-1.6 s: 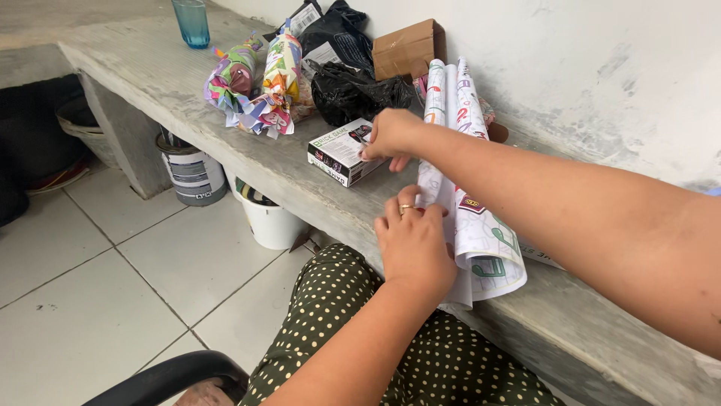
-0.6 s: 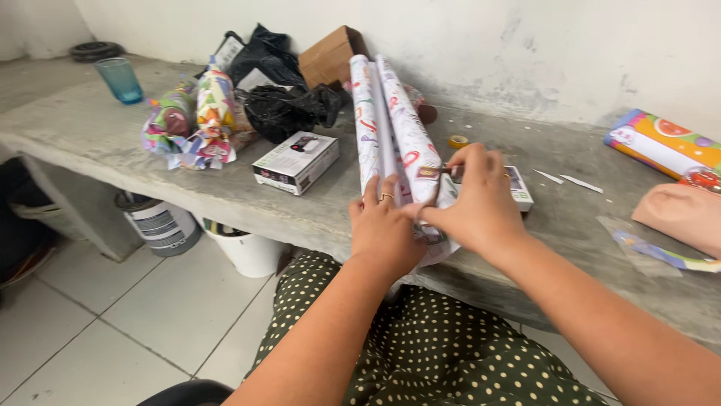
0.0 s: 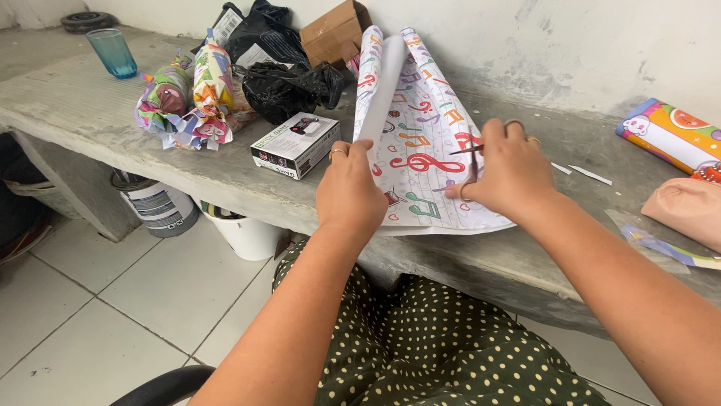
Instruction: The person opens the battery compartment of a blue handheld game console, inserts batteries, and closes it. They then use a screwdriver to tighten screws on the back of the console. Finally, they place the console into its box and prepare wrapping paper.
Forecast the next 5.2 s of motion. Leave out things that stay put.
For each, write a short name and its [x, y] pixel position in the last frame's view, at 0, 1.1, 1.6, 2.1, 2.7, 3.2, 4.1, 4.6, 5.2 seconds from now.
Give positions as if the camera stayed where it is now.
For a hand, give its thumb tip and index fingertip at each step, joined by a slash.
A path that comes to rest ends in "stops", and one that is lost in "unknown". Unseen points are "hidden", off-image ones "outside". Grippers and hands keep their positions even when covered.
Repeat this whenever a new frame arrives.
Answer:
music-print wrapping paper: [415, 147] [424, 140] [424, 138] [424, 139] [418, 143] [410, 150] [411, 155] [412, 160] [412, 161]
small pink-handled scissors: [473, 155] [570, 122] [531, 202] [530, 183] [516, 188] [505, 195] [503, 209] [503, 211] [500, 201]
left hand: [369, 190]/[363, 145] [482, 161]/[484, 177] [474, 158]/[477, 173] [471, 163]/[474, 178] [488, 163]/[490, 180] [479, 181]/[477, 198] [477, 203]/[459, 231] [479, 219]/[462, 241] [481, 233]/[464, 249]
right hand: [448, 198]/[489, 143] [553, 130]/[538, 136] [568, 180]/[487, 220] [570, 142]/[486, 211] [542, 160]/[499, 213] [528, 167]/[495, 216] [517, 177]/[511, 211] [511, 182]/[508, 211] [505, 176]/[504, 202]

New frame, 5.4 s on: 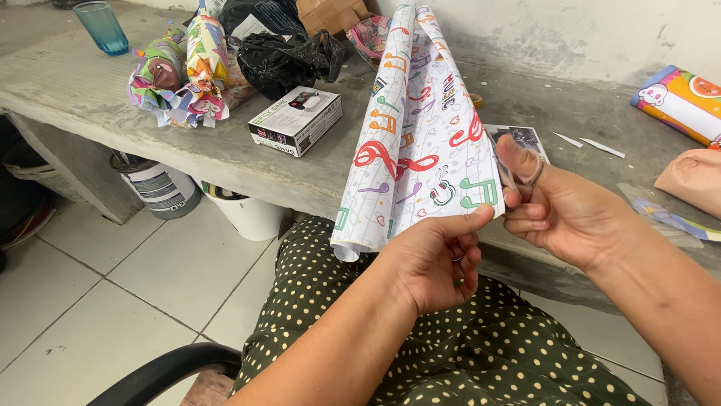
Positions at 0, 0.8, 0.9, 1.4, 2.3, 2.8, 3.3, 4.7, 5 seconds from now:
music-print wrapping paper: [415, 135] [421, 140] [421, 139] [420, 141] [433, 141] [436, 142] [434, 140] [435, 147] [437, 147]
small pink-handled scissors: [508, 173] [510, 165] [510, 164] [513, 166] [516, 159] [518, 146] [513, 137] [512, 114] [511, 108]
left hand: [487, 210]/[468, 227] [492, 223]/[470, 238] [493, 225]/[472, 238] [493, 239]/[473, 244] [493, 249]/[472, 249] [496, 246]/[476, 250] [494, 244]/[474, 248] [500, 255]/[484, 259] [501, 257]/[485, 260]
right hand: [513, 144]/[511, 172] [504, 140]/[501, 164] [503, 141]/[504, 166] [502, 146]/[509, 170] [503, 139]/[512, 162] [501, 126]/[507, 150] [497, 117]/[507, 141] [497, 89]/[504, 113] [497, 87]/[504, 108]

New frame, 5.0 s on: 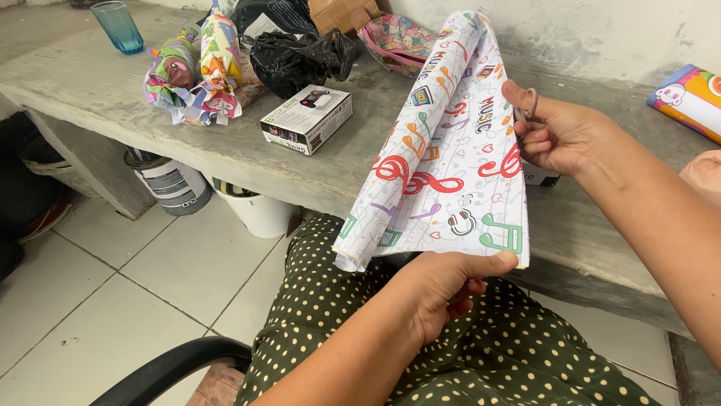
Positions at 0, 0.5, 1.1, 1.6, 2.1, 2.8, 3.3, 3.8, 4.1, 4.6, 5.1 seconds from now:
music-print wrapping paper: [448, 149] [446, 152] [446, 154] [444, 157] [444, 156] [448, 159] [442, 165] [445, 171] [447, 176] stops
small pink-handled scissors: [524, 109] [523, 106] [521, 106] [522, 100] [524, 92] [530, 85] [526, 92] [525, 90] [525, 84] [529, 78] [527, 70]
left hand: [512, 260]/[496, 263] [512, 264]/[497, 267] [513, 271]/[495, 273] [510, 275]/[491, 278] [510, 276]/[490, 278] [509, 278]/[488, 283] [494, 290]/[470, 297] [487, 301]/[466, 305] [483, 308]/[464, 309] [473, 314]/[460, 314] [467, 316]/[453, 319]
right hand: [510, 88]/[517, 110] [507, 88]/[519, 106] [508, 85]/[520, 105] [510, 78]/[520, 102] [510, 72]/[524, 96] [514, 70]/[530, 93] [511, 75]/[524, 95] [510, 72]/[522, 90] [509, 68]/[523, 85] [511, 65]/[526, 79] [509, 60]/[525, 73]

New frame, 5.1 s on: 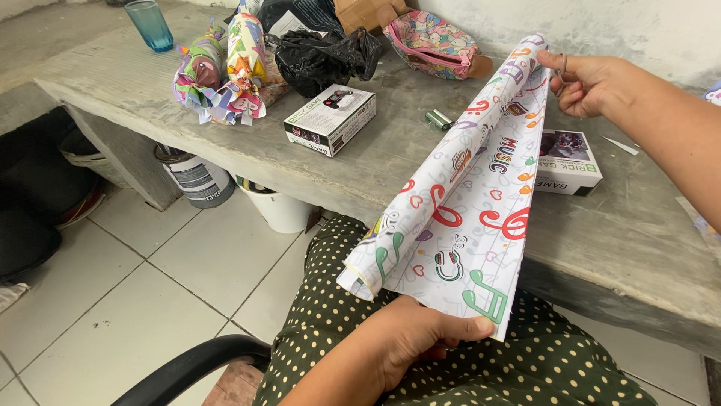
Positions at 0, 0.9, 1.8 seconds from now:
music-print wrapping paper: [471, 186] [461, 184] [479, 143]
small pink-handled scissors: [559, 69] [547, 59] [608, 131]
left hand: [487, 328]/[472, 330] [473, 331]/[460, 315] [517, 220]/[521, 244]
right hand: [540, 58]/[557, 72] [531, 49]/[544, 66] [602, 148]/[615, 126]

